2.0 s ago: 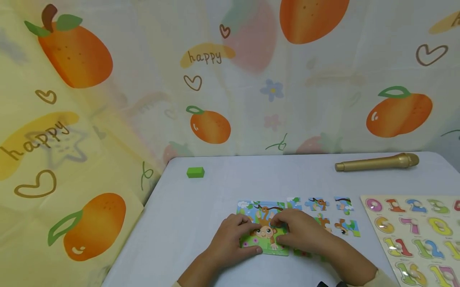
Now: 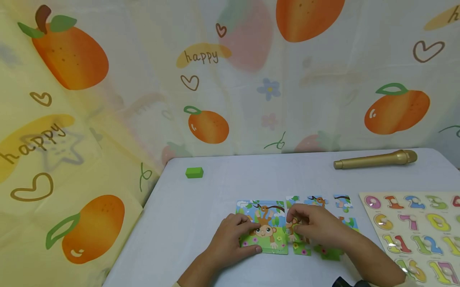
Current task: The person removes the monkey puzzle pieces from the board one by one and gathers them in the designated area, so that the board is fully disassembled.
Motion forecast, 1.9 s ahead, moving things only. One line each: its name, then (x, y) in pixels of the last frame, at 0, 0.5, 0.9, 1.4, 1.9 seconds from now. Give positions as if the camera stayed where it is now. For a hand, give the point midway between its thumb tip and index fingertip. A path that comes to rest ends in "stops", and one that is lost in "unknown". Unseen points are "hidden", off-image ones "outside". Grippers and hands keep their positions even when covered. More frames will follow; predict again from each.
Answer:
green monkey puzzle corner piece: (294, 231) (315, 234) (334, 237) (357, 248) (359, 250)
right hand: (287, 225) (309, 227) (327, 230) (347, 240) (348, 241)

